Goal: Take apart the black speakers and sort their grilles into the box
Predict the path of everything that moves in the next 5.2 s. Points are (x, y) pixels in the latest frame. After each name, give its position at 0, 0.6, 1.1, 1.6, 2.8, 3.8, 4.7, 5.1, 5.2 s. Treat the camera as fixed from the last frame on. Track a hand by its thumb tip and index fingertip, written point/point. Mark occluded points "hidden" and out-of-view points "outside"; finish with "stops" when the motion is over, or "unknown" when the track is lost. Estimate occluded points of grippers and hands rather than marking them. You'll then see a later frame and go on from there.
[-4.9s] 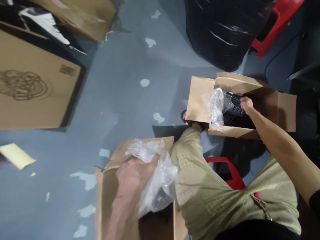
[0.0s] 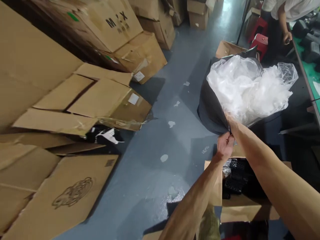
large black garbage bag: (220, 110) (293, 152) stops
left hand: (233, 134)/(233, 141) (235, 129)/(228, 132) unknown

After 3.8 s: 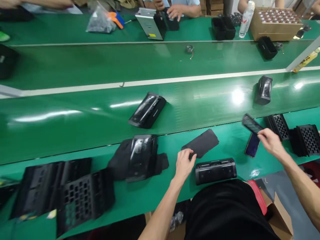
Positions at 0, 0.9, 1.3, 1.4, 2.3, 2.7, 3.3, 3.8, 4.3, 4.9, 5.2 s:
black cylindrical speaker: (263, 89) (266, 87) (258, 121) (262, 121) (265, 119) stops
black honeycomb speaker grille: (252, 125) (231, 139) (231, 139) (231, 139) (231, 139) (231, 139) (233, 141) (224, 145) (213, 164) (209, 171) (210, 170)
black mesh fabric sheet: (201, 144) (201, 144) (201, 144) (201, 144) (203, 144) (224, 145) (233, 142) (223, 147) (215, 162) (213, 166) (213, 165)
left hand: (195, 154)/(194, 153) (181, 165)/(177, 164) (182, 164)/(180, 160) (183, 165)/(182, 161) (194, 149)/(194, 145) (222, 144)/(223, 143) (223, 135)/(223, 131) (213, 140)/(210, 137) (196, 171)/(196, 152) (190, 182)/(193, 157) (191, 181)/(193, 155)
right hand: (259, 135)/(257, 136) (264, 95)/(276, 90) (264, 119)/(270, 107) (264, 120)/(271, 108) (205, 143)/(208, 146) (232, 141)/(230, 144) (241, 138)/(245, 135) (234, 139)/(235, 139) (229, 153)/(228, 147) (227, 161)/(227, 153) (228, 160)/(228, 153)

